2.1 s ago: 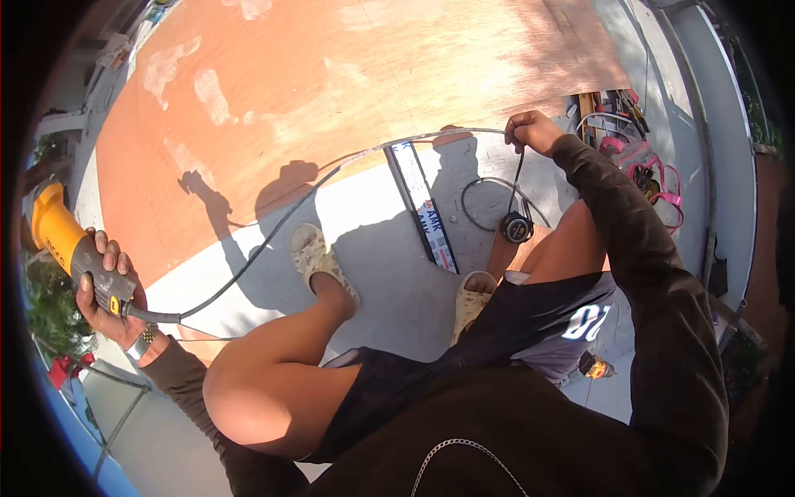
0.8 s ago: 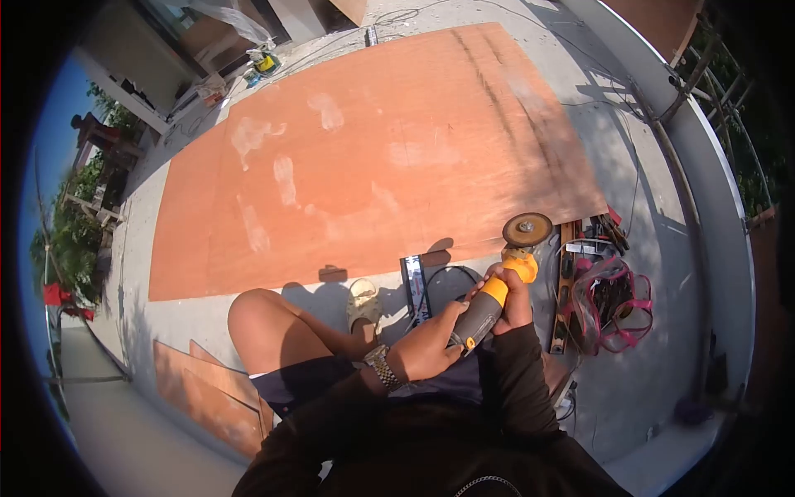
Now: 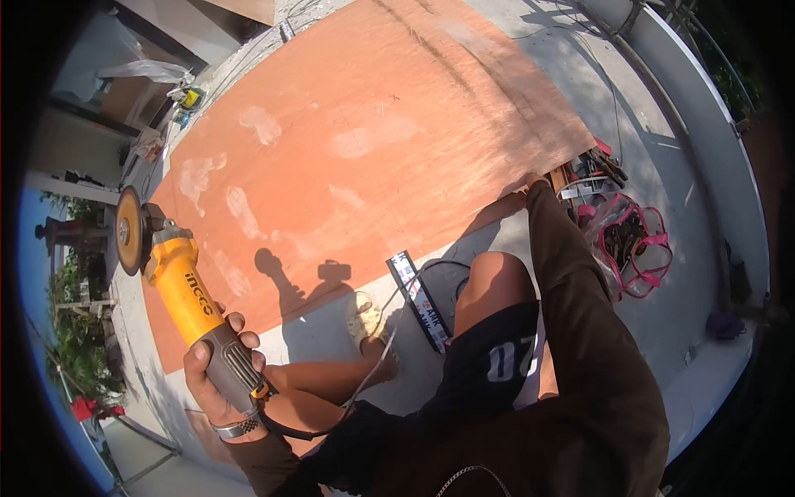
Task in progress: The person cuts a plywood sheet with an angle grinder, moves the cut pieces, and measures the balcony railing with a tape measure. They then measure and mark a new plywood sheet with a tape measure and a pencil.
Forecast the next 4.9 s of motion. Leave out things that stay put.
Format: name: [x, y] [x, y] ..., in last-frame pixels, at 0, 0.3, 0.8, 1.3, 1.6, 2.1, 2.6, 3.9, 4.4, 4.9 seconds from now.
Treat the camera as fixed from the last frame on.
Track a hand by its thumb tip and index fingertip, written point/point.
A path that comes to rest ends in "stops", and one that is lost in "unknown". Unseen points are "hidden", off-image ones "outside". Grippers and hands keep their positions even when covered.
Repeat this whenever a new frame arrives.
yellow angle grinder: [186, 298] [191, 287] [210, 222] [192, 220] [184, 215] [234, 99] [288, 73] [294, 49] stops
large orange plywood sheet: [360, 143] [361, 160] [357, 176] [354, 146] stops
left hand: [201, 336]/[221, 299] [191, 324]/[218, 293] [215, 238]/[236, 240] [207, 230]/[217, 231] [194, 228]/[207, 228] [243, 97]/[245, 103] [301, 72]/[298, 75] [301, 45]/[297, 48] stops
right hand: [530, 169]/[535, 181] [531, 178]/[530, 183] [524, 177]/[541, 155] [524, 182]/[538, 169] [526, 164]/[537, 159] [425, 61]/[439, 50] [430, 62]/[441, 49] [434, 64]/[443, 52] unknown

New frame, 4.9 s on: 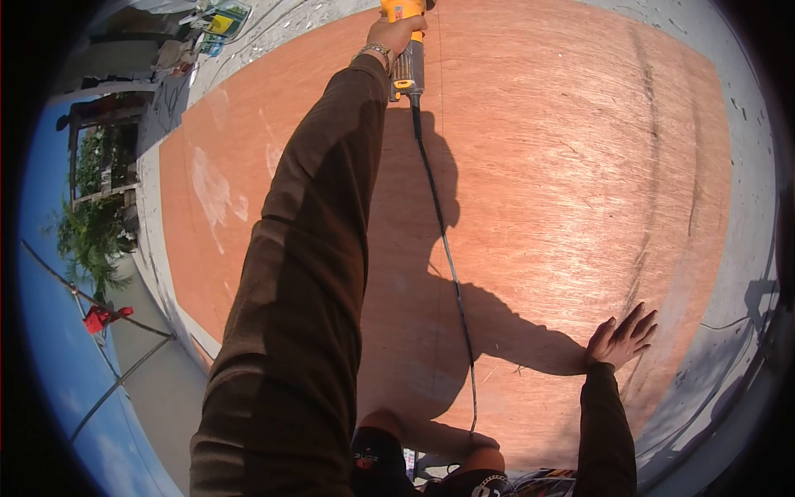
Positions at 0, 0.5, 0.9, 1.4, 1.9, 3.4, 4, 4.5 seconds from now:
yellow angle grinder: [405, 27] [406, 25] [406, 24] [406, 21] [406, 23] [406, 36] [407, 39] [407, 46]
left hand: [425, 26]/[418, 27] [428, 22]/[418, 25] [432, 20]/[428, 23] [426, 21]/[420, 27] [426, 26]/[421, 32] [426, 43]/[419, 48] [428, 48]/[421, 53] [429, 58]/[422, 63]

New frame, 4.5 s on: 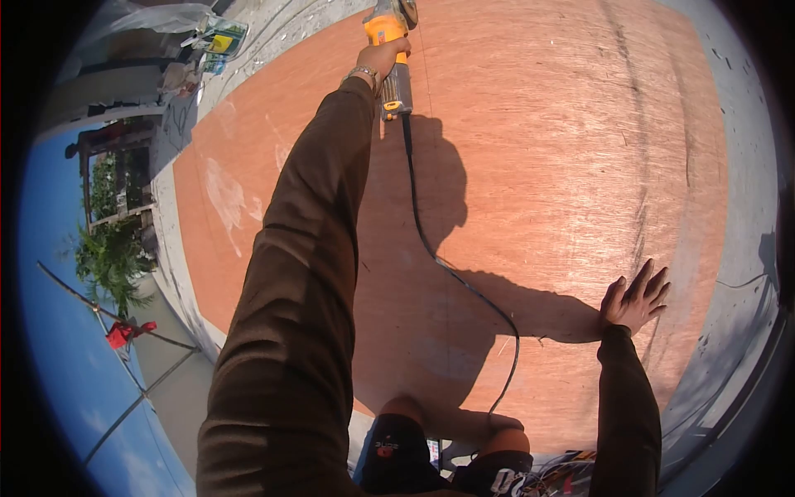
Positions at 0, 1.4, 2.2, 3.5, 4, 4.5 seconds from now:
yellow angle grinder: [389, 40] [388, 41] [387, 47] [386, 56] [385, 60] [387, 67]
left hand: [410, 47]/[405, 53] [409, 52]/[403, 59] [409, 58]/[402, 64] [408, 67]/[400, 75] [409, 68]/[403, 75] [409, 75]/[405, 82]

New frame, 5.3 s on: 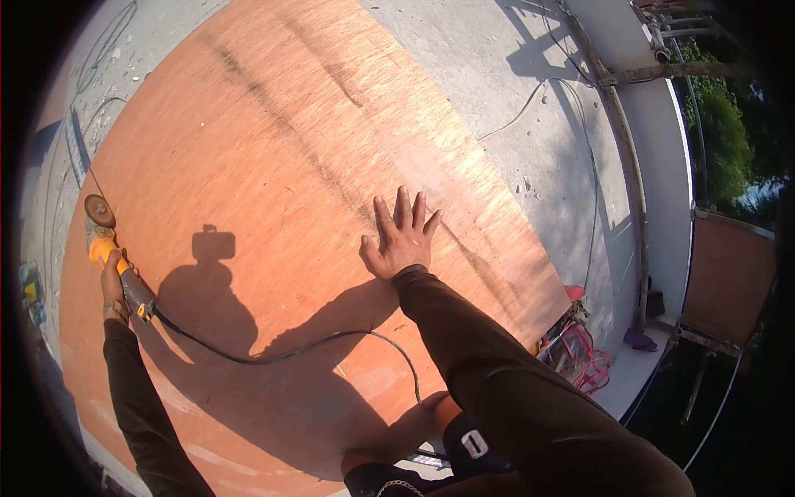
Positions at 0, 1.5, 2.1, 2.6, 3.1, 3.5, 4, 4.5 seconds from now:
yellow angle grinder: [108, 252] [115, 266] [118, 272] [119, 273] [119, 275] [123, 281] stops
left hand: [120, 248]/[128, 250] [127, 261]/[133, 262] [132, 268]/[136, 268] [133, 272]/[139, 272] [134, 273]/[140, 273] [138, 279]/[142, 279] stops

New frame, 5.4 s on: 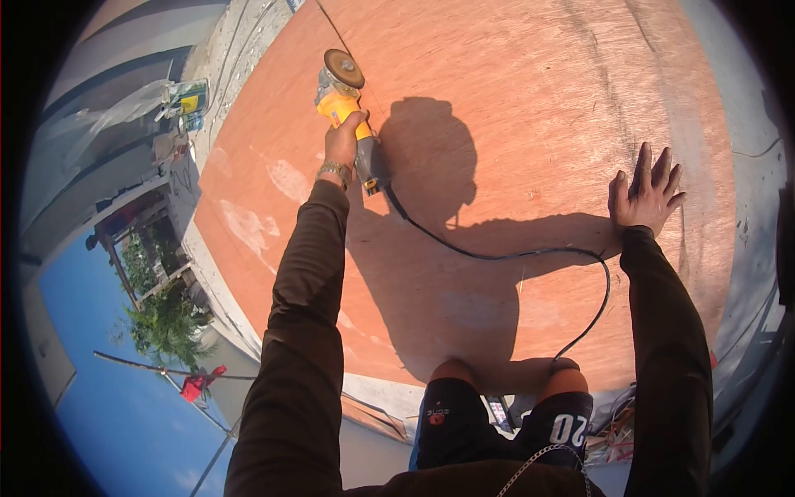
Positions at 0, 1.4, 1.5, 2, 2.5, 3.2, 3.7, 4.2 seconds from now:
yellow angle grinder: [343, 113] [351, 129] [351, 129] [357, 140] [356, 139] [363, 153] [367, 155] [370, 152]
left hand: [366, 115]/[367, 119] [373, 133]/[377, 135] [374, 133]/[377, 135] [380, 145]/[379, 147] [381, 143]/[380, 147] [388, 156]/[385, 157] [392, 159]/[391, 161] [394, 160]/[392, 160]

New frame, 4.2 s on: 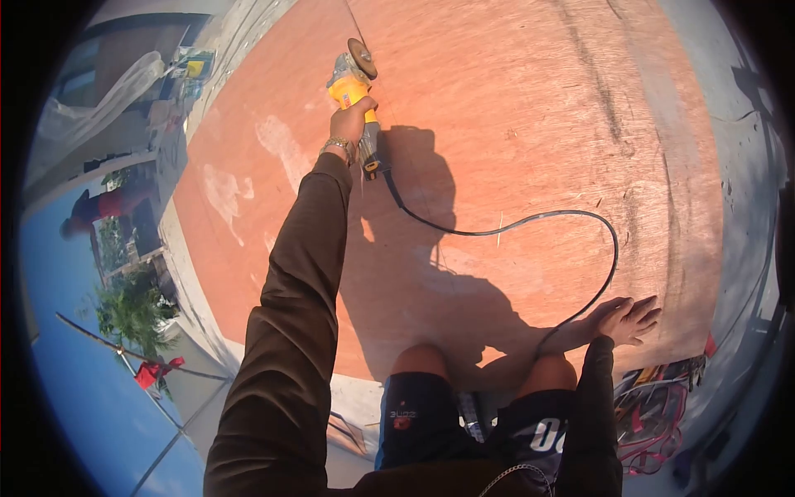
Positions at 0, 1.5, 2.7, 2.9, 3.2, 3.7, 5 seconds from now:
yellow angle grinder: [353, 97] [359, 117] [369, 149] [371, 153] [374, 167] [376, 163] [387, 203]
left hand: [374, 105]/[372, 111] [383, 126]/[381, 130] [392, 158]/[390, 160] [393, 162]/[390, 164] [400, 178]/[396, 179] [400, 177]/[395, 178] [411, 215]/[407, 213]

